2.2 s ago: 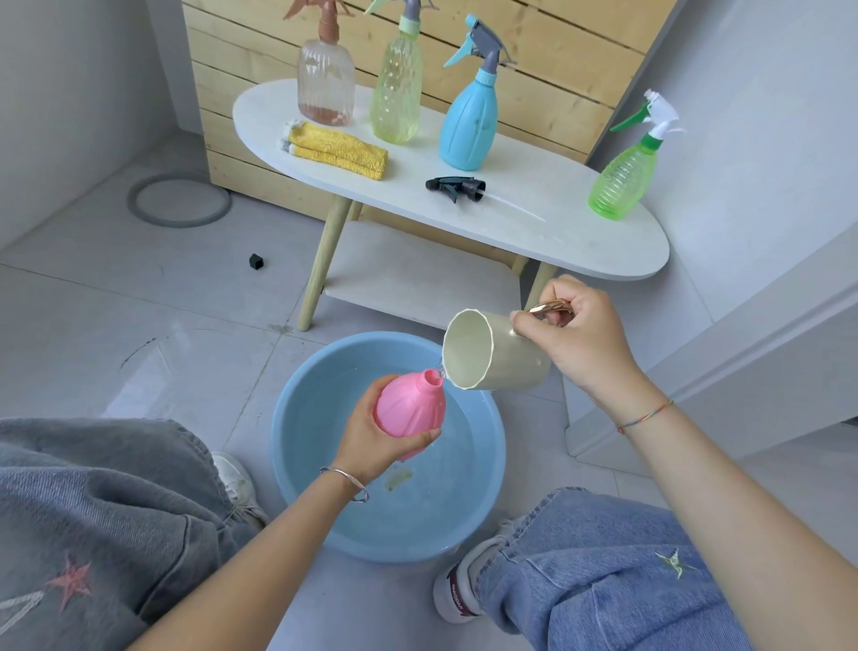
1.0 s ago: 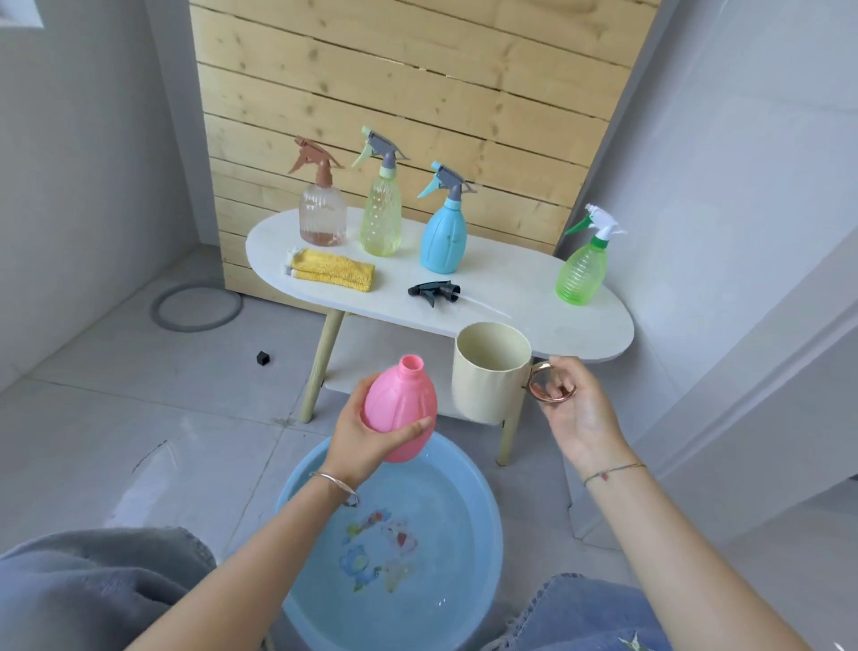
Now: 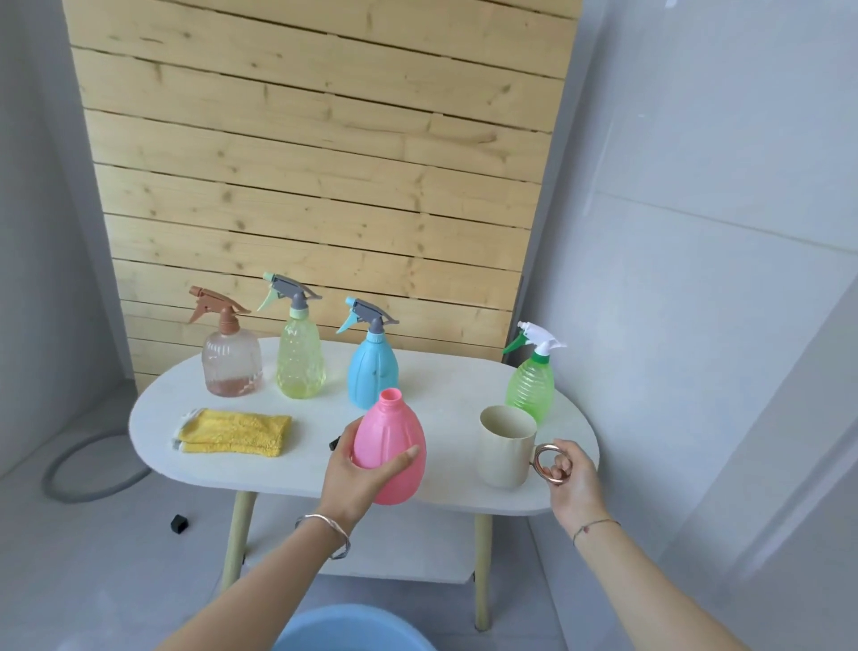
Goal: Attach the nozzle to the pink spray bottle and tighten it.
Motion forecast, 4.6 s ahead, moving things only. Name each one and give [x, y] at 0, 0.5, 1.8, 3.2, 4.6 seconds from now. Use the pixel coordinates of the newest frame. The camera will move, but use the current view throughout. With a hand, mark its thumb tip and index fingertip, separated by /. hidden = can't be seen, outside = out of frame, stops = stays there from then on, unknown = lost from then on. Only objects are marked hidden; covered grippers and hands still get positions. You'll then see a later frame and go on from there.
pink spray bottle: [389, 447] [394, 445] [350, 432] [379, 438] [373, 444]
black spray nozzle: [334, 443] [334, 443] [421, 326] [409, 284] [384, 366]
cream cup with ring handle: [505, 446] [503, 447] [429, 423] stops
left hand: [415, 454]/[382, 416] [417, 450]/[386, 416] [372, 440]/[349, 408] [402, 452]/[378, 416] [399, 366]/[385, 347]
right hand: [551, 447]/[567, 458] [544, 450]/[541, 464] [426, 345]/[425, 348] [411, 306]/[408, 295] [372, 422]/[382, 387]

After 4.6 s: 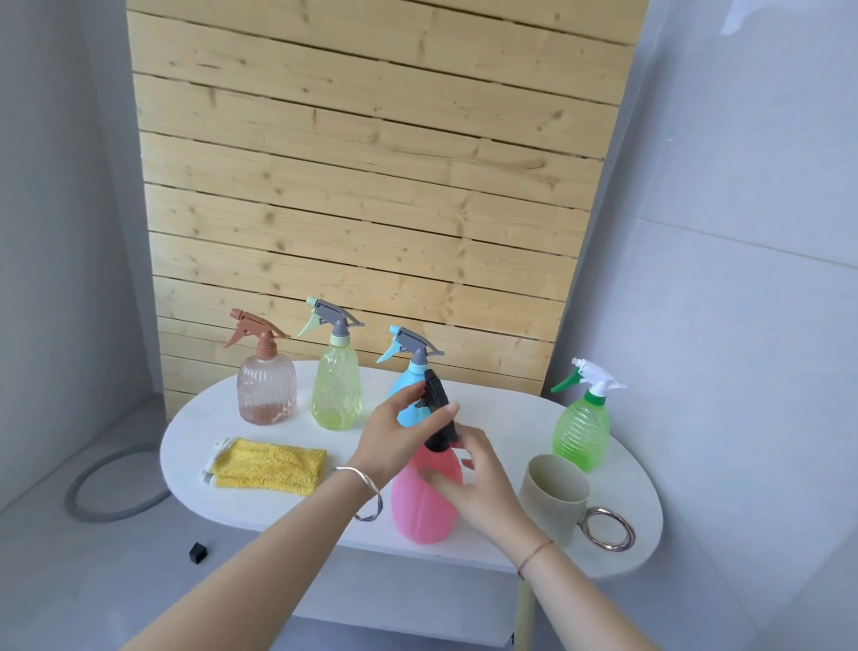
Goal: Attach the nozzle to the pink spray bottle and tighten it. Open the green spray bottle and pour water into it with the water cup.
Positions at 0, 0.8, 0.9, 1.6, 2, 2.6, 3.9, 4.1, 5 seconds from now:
pink spray bottle: [425, 497] [428, 498] [428, 498] [432, 488] [431, 488] [440, 480] [502, 419] stops
black spray nozzle: [437, 407] [439, 439] [439, 439] [435, 412] [433, 409] [448, 397] [504, 361] stops
green ribbed spray bottle: [582, 434] [582, 434] [582, 434] [582, 434] [582, 434] [582, 434] [582, 434] [582, 434] [579, 397]
white and green spray nozzle: [593, 378] [593, 378] [593, 378] [593, 378] [593, 378] [593, 378] [593, 378] [593, 378] [597, 300]
left hand: [453, 407]/[435, 384] [447, 403]/[453, 407] [448, 410]/[446, 406] [395, 414]/[407, 420] [446, 496]/[429, 451] [449, 473]/[431, 441] [466, 395]/[471, 410] [467, 388]/[469, 395] [542, 397]/[510, 360]
right hand: [421, 468]/[431, 429] [481, 411]/[460, 416] [478, 426]/[470, 413] [435, 440]/[435, 422] [433, 441]/[435, 431] [446, 426]/[451, 418] [510, 378]/[517, 373] [564, 367]/[582, 368] [572, 334]/[577, 334]

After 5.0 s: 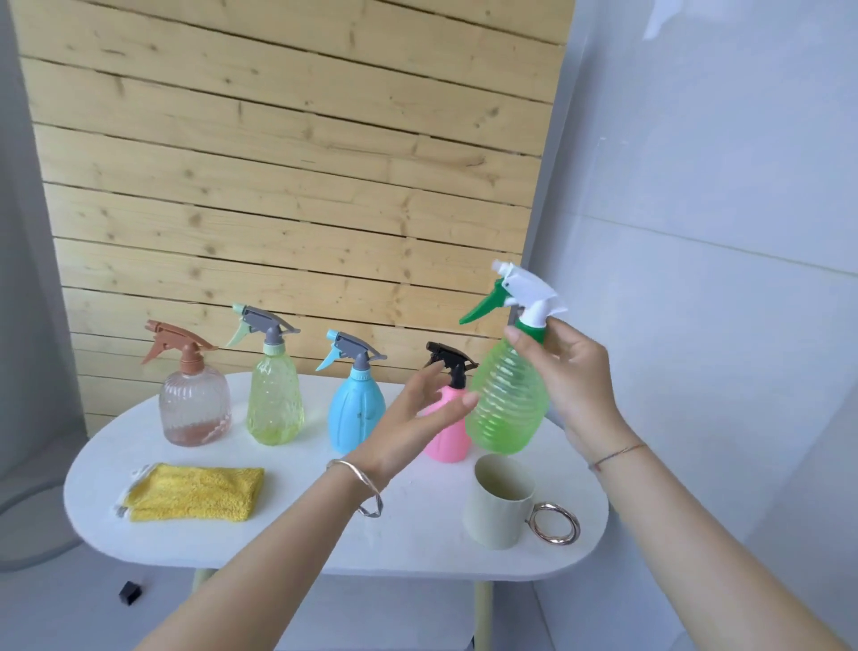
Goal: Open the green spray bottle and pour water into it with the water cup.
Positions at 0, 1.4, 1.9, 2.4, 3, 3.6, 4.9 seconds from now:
cream cup with ring handle: [499, 501] [499, 501] [499, 501] [499, 501] [499, 501] [499, 501] outside
green ribbed spray bottle: [507, 396] [356, 572] [368, 582] [353, 590] [266, 514] [293, 522] outside
white and green spray nozzle: [523, 294] [398, 402] [395, 410] [435, 369] [356, 441] [347, 483] [347, 483]
left hand: [474, 397]/[448, 360] [320, 523]/[373, 543] [361, 576]/[361, 537] [340, 587]/[361, 542] [264, 514]/[244, 474] [294, 525]/[269, 486] outside
right hand: [504, 330]/[510, 330] [371, 461]/[365, 447] [378, 466]/[365, 465] [419, 413]/[408, 406] [366, 450]/[375, 444] [371, 459]/[378, 450] outside

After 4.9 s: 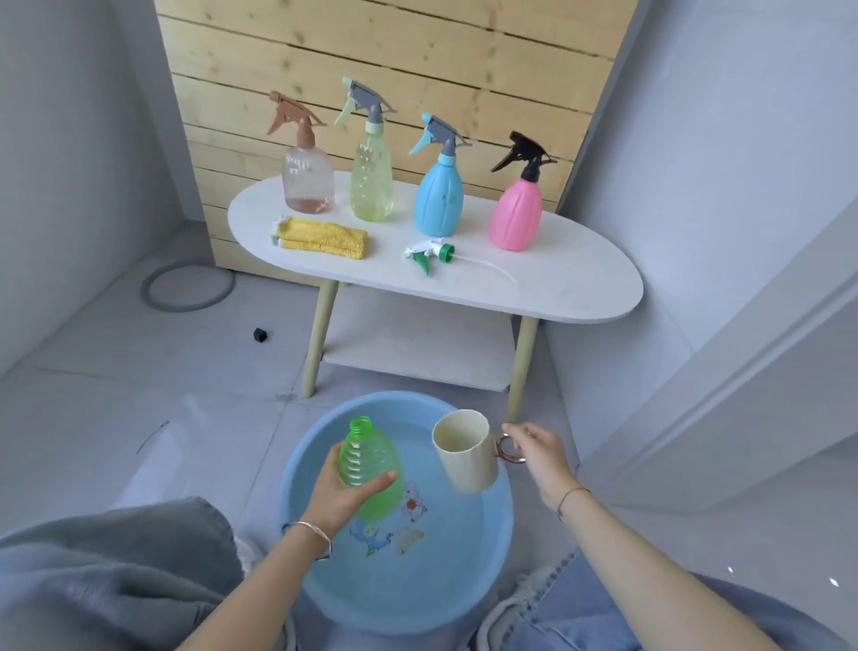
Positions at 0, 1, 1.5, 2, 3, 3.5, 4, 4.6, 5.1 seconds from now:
cream cup with ring handle: [465, 450] [424, 516] [437, 426] [472, 411] [483, 418] [486, 414] [482, 416] [469, 418] [457, 416]
green ribbed spray bottle: [369, 468] [343, 468] [354, 441] [399, 448] [410, 462] [412, 468] stops
left hand: [400, 480]/[370, 448] [366, 475]/[339, 447] [379, 450]/[352, 420] [428, 473]/[403, 421] [435, 490]/[411, 436] [437, 495]/[413, 441] stops
right hand: [505, 429]/[520, 447] [445, 500]/[451, 510] [472, 409]/[482, 420] [506, 376]/[538, 387] [501, 385]/[527, 394] [502, 385]/[528, 388] [496, 389]/[525, 392] [484, 393]/[510, 396] [472, 397]/[494, 395]

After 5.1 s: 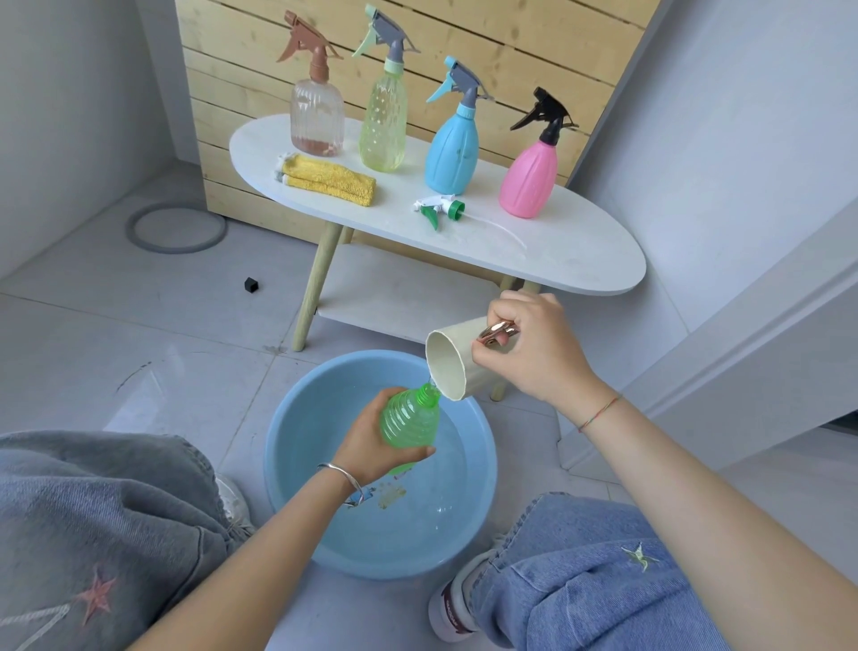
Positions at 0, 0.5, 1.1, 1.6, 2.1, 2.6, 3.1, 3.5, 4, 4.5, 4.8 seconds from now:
cream cup with ring handle: [465, 358] [450, 359] [442, 432] [425, 484] [404, 468] [442, 368] [482, 365] [488, 365] [491, 358] [482, 358] [475, 359]
green ribbed spray bottle: [409, 421] [404, 420] [353, 402] [338, 406] [331, 403] [354, 389] [404, 402] [409, 409] [407, 414] stops
left hand: [433, 449]/[411, 397] [427, 447]/[405, 399] [386, 423]/[354, 382] [361, 427]/[336, 387] [359, 420]/[329, 380] [382, 408]/[353, 370] [431, 431]/[404, 380] [434, 440]/[411, 388] [431, 445]/[407, 394] stops
right hand: [481, 342]/[505, 341] [462, 351]/[486, 349] [452, 409]/[467, 424] [434, 463]/[444, 474] [428, 456]/[443, 461] [486, 348]/[496, 360] [515, 329]/[549, 340] [509, 331]/[543, 342] [507, 324]/[541, 336] [499, 327]/[534, 335] [491, 332]/[524, 336]

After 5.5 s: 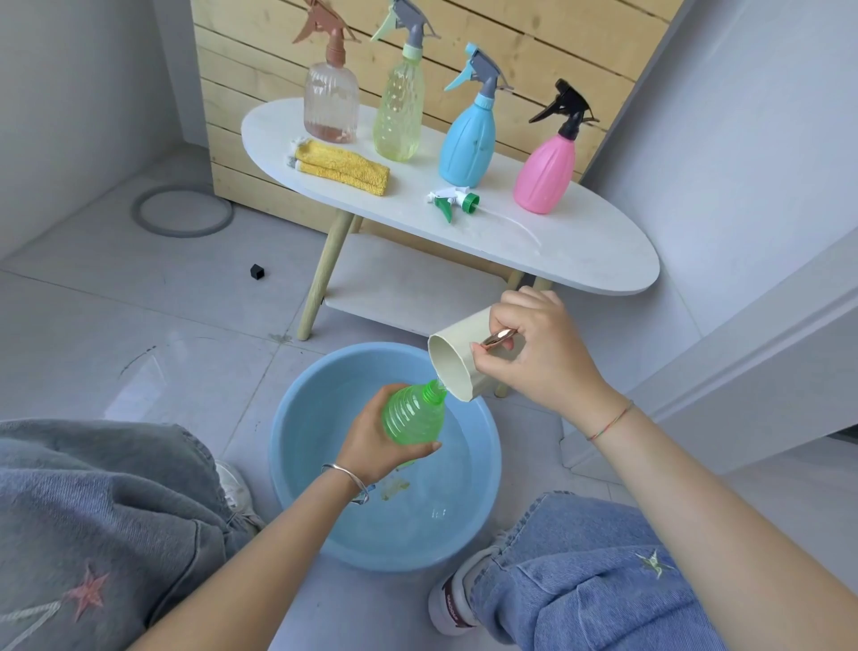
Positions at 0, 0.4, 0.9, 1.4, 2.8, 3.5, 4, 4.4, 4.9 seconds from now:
cream cup with ring handle: [468, 354] [467, 360] [441, 429] [428, 485] [489, 348] [498, 364] [494, 360] [488, 360] [479, 358]
green ribbed spray bottle: [414, 415] [404, 414] [362, 400] [345, 398] [395, 389] [413, 412] stops
left hand: [439, 445]/[414, 396] [431, 442]/[404, 393] [392, 422]/[363, 383] [372, 417]/[341, 381] [423, 417]/[392, 366] [441, 442]/[413, 391] stops
right hand: [476, 341]/[508, 342] [484, 329]/[521, 339] [450, 406]/[476, 414] [422, 461]/[440, 471] [526, 316]/[565, 329] [514, 334]/[560, 339] [508, 332]/[550, 339] [500, 334]/[544, 334] [492, 338]/[531, 336]

